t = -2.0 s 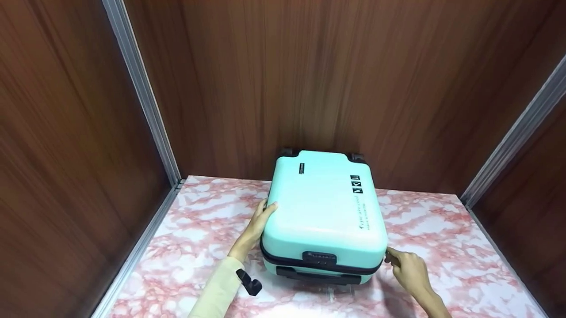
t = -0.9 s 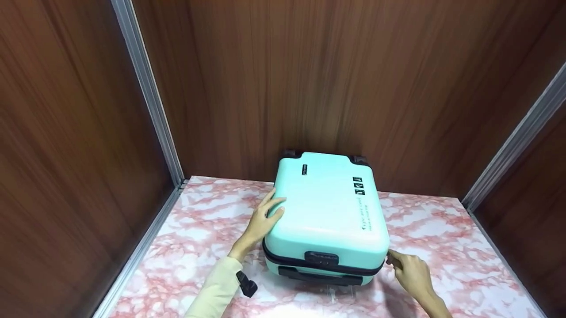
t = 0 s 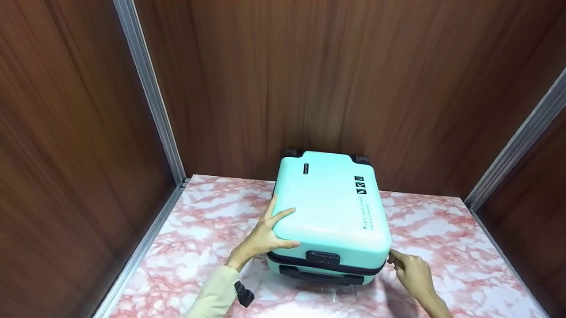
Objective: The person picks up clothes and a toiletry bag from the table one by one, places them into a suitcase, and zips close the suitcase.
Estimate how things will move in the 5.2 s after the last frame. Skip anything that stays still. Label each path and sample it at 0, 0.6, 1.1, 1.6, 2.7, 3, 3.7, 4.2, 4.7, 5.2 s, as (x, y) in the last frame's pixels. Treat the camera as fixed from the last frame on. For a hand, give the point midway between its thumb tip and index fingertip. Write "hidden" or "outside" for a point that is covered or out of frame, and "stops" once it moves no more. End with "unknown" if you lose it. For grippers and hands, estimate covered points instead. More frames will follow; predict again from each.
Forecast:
metal zipper pull: (390, 253) (390, 255) (389, 258) (389, 258) (391, 264) (390, 264) (387, 268) (386, 270) (381, 273) (378, 274)
left hand: (301, 224) (299, 224) (300, 224) (306, 228) (315, 229) stops
right hand: (396, 255) (400, 257) (391, 256) (389, 254) (399, 265) (400, 266) (391, 272) (390, 275) (393, 283) (389, 281)

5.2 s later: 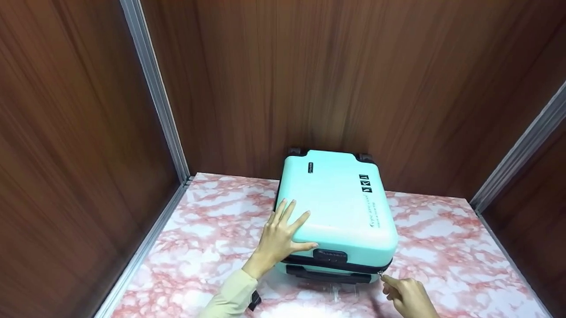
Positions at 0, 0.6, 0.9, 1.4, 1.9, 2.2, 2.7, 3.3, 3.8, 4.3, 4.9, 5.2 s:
metal zipper pull: (380, 275) (378, 274) (376, 275) (375, 276) (340, 273) (323, 271) (325, 273) (319, 272) stops
left hand: (317, 227) (317, 226) (317, 226) (318, 225) (320, 227) (319, 228) (320, 228) (320, 228) (319, 228) (319, 228) (315, 231) (308, 234)
right hand: (392, 282) (388, 280) (384, 278) (380, 278) (355, 279) (330, 271) (331, 279) (325, 280) stops

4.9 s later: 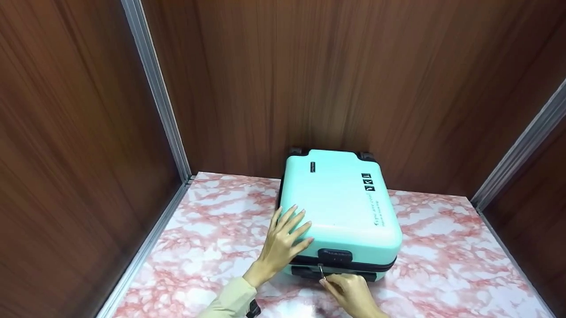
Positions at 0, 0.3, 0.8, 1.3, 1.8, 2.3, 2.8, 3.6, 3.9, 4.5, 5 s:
left hand: (317, 229) (310, 232) (313, 262) (316, 271) (322, 273) stops
right hand: (327, 280) (326, 280) (324, 280) (322, 280) (322, 279) (321, 279) (325, 277) (333, 258) (342, 245) stops

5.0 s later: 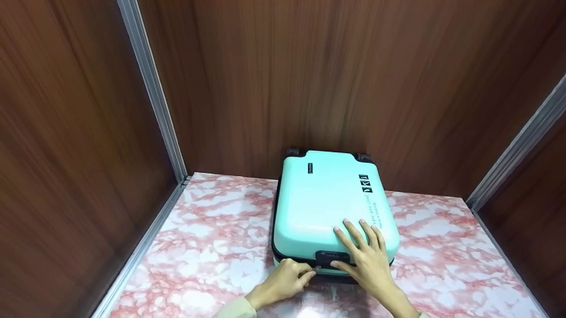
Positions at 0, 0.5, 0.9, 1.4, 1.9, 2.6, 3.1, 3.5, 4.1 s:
metal zipper pull: (316, 269) (307, 269) (299, 267) (294, 267) (294, 266) (295, 266) (295, 265) (280, 261) (277, 259)
left hand: (320, 271) (308, 272) (301, 270) (296, 269) (298, 266) (301, 271) (298, 268) (285, 265) (277, 262)
right hand: (337, 243) (338, 244) (338, 244) (339, 244) (335, 242) (319, 243) (321, 237) stops

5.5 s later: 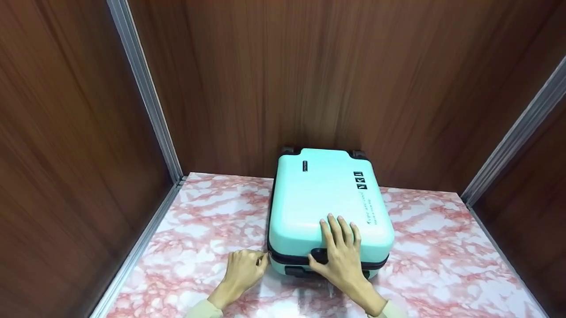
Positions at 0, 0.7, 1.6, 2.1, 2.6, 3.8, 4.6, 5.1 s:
metal zipper pull: (267, 254) (266, 247) (263, 243) (264, 236) (264, 235) (266, 223) (266, 220) (265, 215)
left hand: (266, 256) (265, 251) (265, 243) (266, 238) (266, 239) (267, 226) (268, 223) (268, 217)
right hand: (320, 235) (324, 237) (332, 238) stops

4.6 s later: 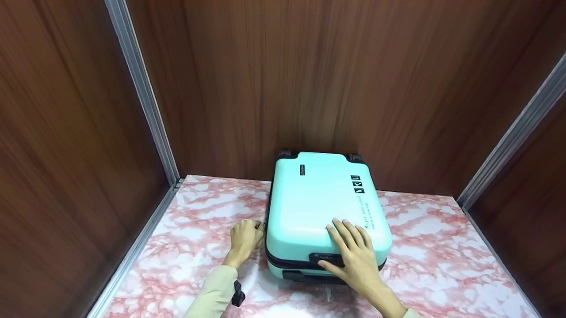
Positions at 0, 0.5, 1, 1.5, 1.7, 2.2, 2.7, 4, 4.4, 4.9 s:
left hand: (265, 227) (265, 221) (268, 220) (269, 220) (267, 222) (262, 216) (265, 207) (281, 208) stops

